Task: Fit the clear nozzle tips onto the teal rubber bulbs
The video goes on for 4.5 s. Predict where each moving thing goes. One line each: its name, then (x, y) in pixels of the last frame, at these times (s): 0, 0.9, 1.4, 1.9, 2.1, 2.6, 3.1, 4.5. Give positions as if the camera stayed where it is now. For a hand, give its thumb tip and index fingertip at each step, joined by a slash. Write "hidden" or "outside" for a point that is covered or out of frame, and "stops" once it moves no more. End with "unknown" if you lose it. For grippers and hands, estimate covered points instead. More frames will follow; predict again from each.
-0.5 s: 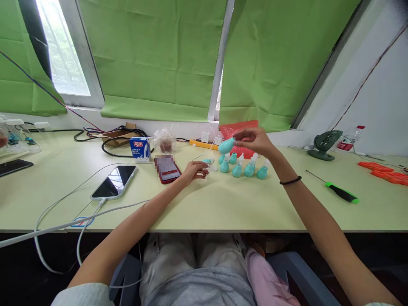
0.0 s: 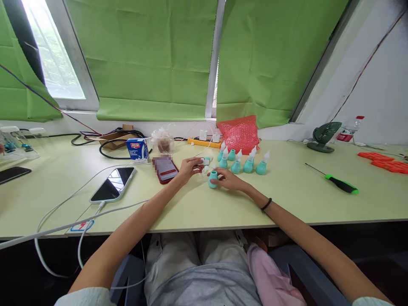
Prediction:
teal rubber bulb: (213, 179) (221, 175) (221, 178) (225, 180) (226, 179) (222, 173) (220, 170) (221, 174)
clear nozzle tip: (200, 165) (212, 172) (213, 175) (214, 173) (215, 173) (217, 167) (211, 168) (210, 169)
clear nozzle tip: (206, 171) hidden hidden hidden hidden (204, 171) hidden (197, 178)
left hand: (204, 162)/(205, 161) (214, 170)/(212, 172) (215, 174)/(215, 174) (218, 176)/(218, 174) (218, 174)/(218, 171) (208, 173)/(209, 163) (205, 172)/(208, 174) (207, 169)/(208, 166)
right hand: (211, 181)/(209, 178) (218, 177)/(219, 174) (218, 182)/(222, 184) (219, 183)/(220, 185) (217, 179)/(218, 183) (218, 163)/(216, 168) (212, 172)/(212, 168) (214, 176)/(212, 170)

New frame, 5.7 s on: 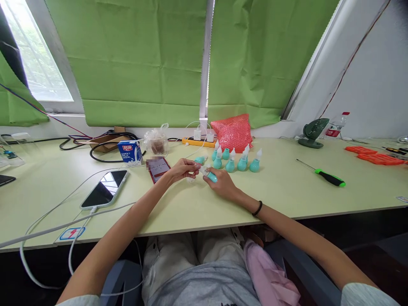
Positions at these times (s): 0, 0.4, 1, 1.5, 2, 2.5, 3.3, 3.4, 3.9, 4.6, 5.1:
teal rubber bulb: (212, 177) (214, 181) (215, 184) (215, 181) (215, 179) (209, 172) (188, 164) stops
clear nozzle tip: (203, 171) (204, 170) (203, 173) (205, 170) (206, 168) (209, 158) (187, 155) stops
clear nozzle tip: (190, 179) (190, 179) (190, 179) (190, 179) (190, 179) (190, 179) (190, 179) (190, 179) (190, 179) (193, 178) (201, 179)
left hand: (200, 168)/(202, 168) (202, 166)/(203, 168) (202, 168)/(202, 170) (205, 167)/(204, 172) (205, 164)/(208, 168) (206, 169)/(208, 163) (190, 165)/(189, 157) (190, 164)/(189, 155) (193, 169)/(196, 164) (192, 184)/(195, 181) (200, 182)/(202, 178)
right hand: (204, 178)/(204, 173) (204, 174)/(206, 180) (204, 176)/(204, 179) (207, 169)/(204, 175) (209, 165)/(205, 173) (209, 165)/(207, 161) (209, 171)/(205, 163) (209, 171)/(204, 163) (204, 169)/(200, 166) (203, 170)/(201, 171) (207, 179)/(206, 178)

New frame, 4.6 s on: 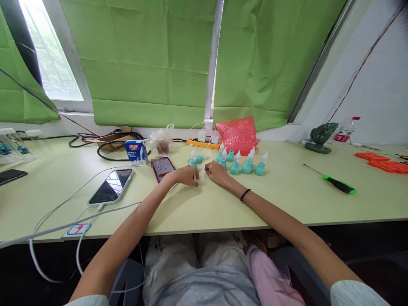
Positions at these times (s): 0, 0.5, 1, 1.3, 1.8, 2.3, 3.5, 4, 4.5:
clear nozzle tip: (198, 179) (206, 180) (208, 183) stops
left hand: (196, 185)/(199, 182) (204, 183)/(206, 179) (206, 184)/(208, 183) stops
right hand: (207, 171)/(205, 172) (211, 180)/(210, 179) (211, 181)/(209, 178) (212, 179)/(211, 178) (211, 180)/(210, 179) (210, 180)/(209, 180) (212, 182)/(208, 182) stops

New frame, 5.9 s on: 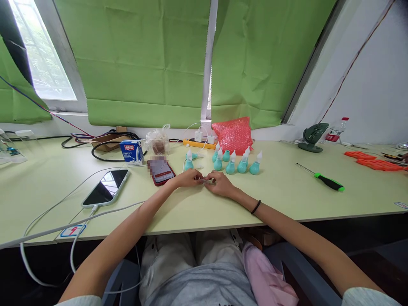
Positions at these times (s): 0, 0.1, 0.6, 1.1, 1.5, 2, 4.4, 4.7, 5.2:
teal rubber bulb: (226, 156) (226, 156) (226, 156) (226, 156) (226, 156) (226, 156) (228, 154) (228, 123) (198, 179)
clear nozzle tip: (205, 181) (205, 181) (204, 178) (204, 178) (205, 177) (205, 180) (201, 177) (199, 167) (194, 162)
left hand: (203, 182)/(204, 182) (203, 182)/(204, 182) (202, 184)/(205, 178) (205, 183)/(208, 180) (205, 181)/(209, 181) (206, 181)/(207, 183) (208, 181)/(203, 181) (205, 170)/(203, 166) (196, 155)/(197, 165)
right hand: (207, 185)/(204, 182) (206, 184)/(205, 182) (208, 182)/(205, 177) (207, 182)/(204, 177) (205, 181)/(204, 177) (205, 184)/(202, 178) (228, 146)/(229, 143) (232, 125)/(232, 124) (200, 182)/(198, 177)

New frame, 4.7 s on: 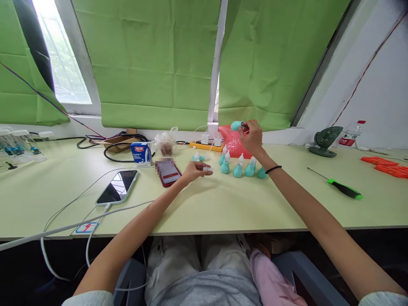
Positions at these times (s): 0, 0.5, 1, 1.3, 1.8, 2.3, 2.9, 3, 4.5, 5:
teal rubber bulb: (237, 126) (206, 181) (206, 182) (206, 181) (206, 176) stops
clear nozzle tip: (207, 169) (203, 164) (212, 172) (214, 171) (216, 174) (214, 177) (213, 177) (213, 176) (215, 177) (217, 179)
left hand: (213, 172)/(211, 168) (204, 158)/(205, 167) (213, 167)/(213, 174) (212, 178)/(212, 169) (214, 183)/(208, 181) (214, 183)/(208, 181) (214, 181)/(208, 180) (214, 182)/(209, 181) (216, 181)/(215, 178) (213, 181)/(214, 180)
right hand: (241, 128)/(241, 127) (208, 184)/(206, 179) (214, 168)/(216, 168) (216, 168)/(217, 167) (219, 178)/(216, 173) (215, 177)/(214, 178) (213, 175)/(216, 182) (213, 174)/(215, 182) (225, 180)/(220, 176) (221, 183)/(217, 179)

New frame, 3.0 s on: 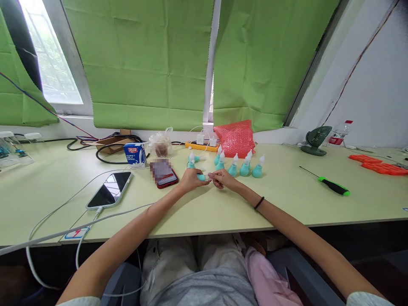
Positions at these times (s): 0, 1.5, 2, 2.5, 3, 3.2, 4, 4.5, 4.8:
teal rubber bulb: (200, 178) (200, 176) (198, 178) (201, 177) (202, 177) (207, 183) (217, 175) (228, 174) (228, 174)
clear nozzle tip: (208, 177) (209, 178) (212, 179) (214, 177) (215, 174) (213, 175) (222, 162) (230, 162) (230, 162)
left hand: (209, 182)/(204, 181) (210, 182)/(210, 178) (208, 182)/(208, 181) (212, 180)/(212, 177) (214, 177)/(214, 175) (217, 179)/(216, 183) (206, 172)/(205, 162) (202, 142)/(202, 138) (219, 152)/(216, 149)
right hand: (208, 174)/(210, 182) (219, 180)/(214, 176) (216, 184)/(212, 179) (217, 178)/(214, 178) (219, 172)/(216, 176) (216, 176)/(212, 175) (221, 166)/(218, 166) (227, 162)/(230, 163) (228, 163)/(231, 165)

